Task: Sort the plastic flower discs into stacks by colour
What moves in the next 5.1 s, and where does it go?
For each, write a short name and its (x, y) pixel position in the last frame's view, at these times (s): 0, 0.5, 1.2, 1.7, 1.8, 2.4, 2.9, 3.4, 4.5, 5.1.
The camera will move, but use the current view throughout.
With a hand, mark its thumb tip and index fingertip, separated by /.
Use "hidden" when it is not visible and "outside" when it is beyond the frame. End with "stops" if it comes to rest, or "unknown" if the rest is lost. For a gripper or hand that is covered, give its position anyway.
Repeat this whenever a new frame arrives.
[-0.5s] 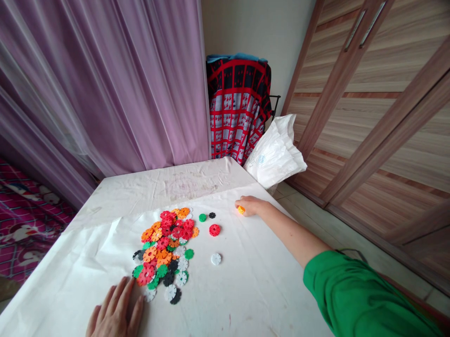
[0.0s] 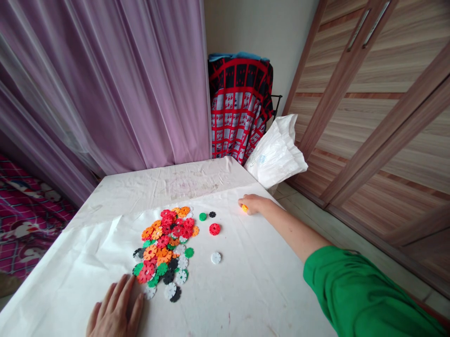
red flower disc: (190, 223) (190, 223) (190, 223) (190, 223) (190, 223) (190, 223) (190, 223) (191, 231) (215, 226) (214, 227)
left hand: (136, 298)/(132, 279) (136, 298)/(132, 278) (137, 294)/(134, 275) (138, 291)/(135, 273) (139, 290)/(136, 272) (137, 290)/(141, 273) (118, 271)/(125, 259) (111, 270)/(117, 260) (115, 267)/(121, 260) (116, 268)/(122, 259)
right hand: (250, 213)/(241, 210) (249, 211)/(241, 206) (246, 211)/(241, 201) (227, 245)/(222, 243) (226, 248)/(221, 246) (226, 253)/(221, 247) (226, 249)/(221, 246) (193, 236)/(187, 229) (216, 231)/(212, 221) (216, 232)/(211, 224)

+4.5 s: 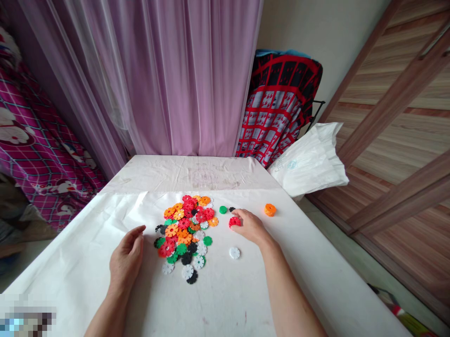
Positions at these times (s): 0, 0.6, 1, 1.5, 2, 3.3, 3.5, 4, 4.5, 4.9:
red flower disc: (210, 213) (210, 213) (210, 213) (208, 214) (208, 215) (235, 221) (235, 221) hidden hidden hidden
red flower disc: hidden hidden hidden hidden hidden (209, 216) (209, 216) (209, 216) (219, 213) (238, 219)
right hand: (235, 226)/(231, 215) (234, 227)/(230, 218) (230, 221)/(227, 212) (209, 218)/(206, 213) (207, 219)/(205, 214) (233, 228)/(233, 219) (232, 229)/(233, 218) (208, 221)/(205, 213) (218, 218)/(216, 206) (238, 223)/(238, 210)

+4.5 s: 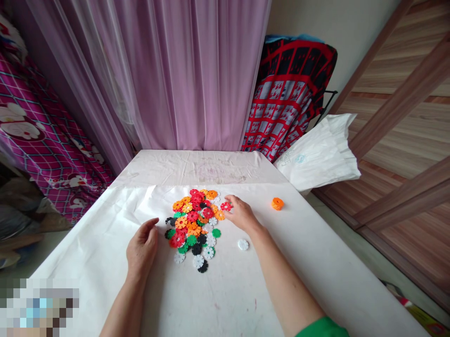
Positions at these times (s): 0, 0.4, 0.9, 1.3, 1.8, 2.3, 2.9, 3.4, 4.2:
red flower disc: (226, 206) (245, 212) (242, 215) (242, 215) (242, 215) (242, 215) (242, 215) (242, 215) hidden
red flower disc: (208, 213) (208, 213) (208, 213) (208, 213) (209, 213) (239, 200) (237, 198) (247, 206) (241, 216)
right hand: (226, 211)/(223, 199) (245, 216)/(245, 204) (242, 219)/(239, 206) (227, 215)/(221, 211) (207, 217)/(205, 209) (251, 206)/(247, 203) (237, 203)/(232, 197) (247, 212)/(242, 203) (241, 221)/(234, 212)

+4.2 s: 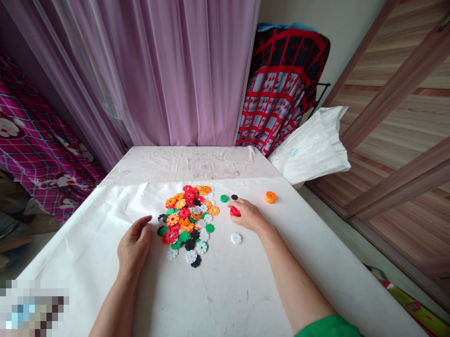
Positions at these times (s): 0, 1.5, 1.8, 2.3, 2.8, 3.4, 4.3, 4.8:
red flower disc: hidden (201, 198) (231, 194) (242, 209) (239, 211) stops
white flower disc: hidden hidden hidden hidden hidden hidden (233, 217) (237, 235)
right hand: (234, 216)/(228, 207) (204, 205)/(201, 193) (234, 200)/(229, 187) (242, 215)/(237, 200) (240, 216)/(234, 207) (219, 218)/(214, 217) (231, 221)/(227, 216) (240, 239)/(232, 233)

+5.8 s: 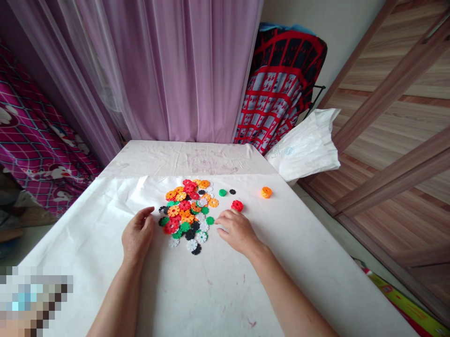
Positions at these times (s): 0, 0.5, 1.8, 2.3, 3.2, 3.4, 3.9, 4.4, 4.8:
white flower disc: hidden (203, 226) (234, 226) (234, 227) hidden hidden hidden hidden hidden
white flower disc: hidden hidden (197, 239) (197, 239) (208, 229) (241, 222) (235, 227) stops
right hand: (219, 229)/(213, 225) (203, 230)/(199, 230) (236, 234)/(230, 225) (236, 233)/(229, 223) (211, 236)/(209, 227) (241, 226)/(240, 220) (239, 231)/(237, 226) (213, 236)/(210, 236) (187, 251)/(187, 245)

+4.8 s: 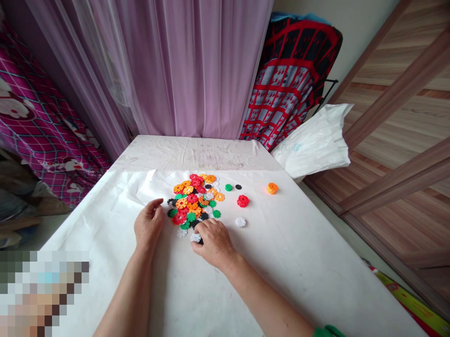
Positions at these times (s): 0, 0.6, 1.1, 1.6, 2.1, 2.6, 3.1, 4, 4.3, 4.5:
white flower disc: (195, 238) (246, 219) (241, 220) hidden hidden hidden hidden hidden hidden hidden
white flower disc: hidden (208, 210) (208, 210) (207, 209) (243, 208) (241, 219) hidden hidden hidden hidden
white flower disc: hidden hidden hidden hidden hidden hidden hidden (239, 209) (248, 220) (241, 220)
right hand: (194, 241)/(195, 235) (246, 223)/(245, 215) (244, 221)/(241, 214) (207, 213)/(207, 206) (239, 213)/(236, 207) (244, 224)/(237, 216) (223, 216)/(216, 215) (236, 213)/(233, 202) (249, 224)/(244, 212) (245, 224)/(239, 213)

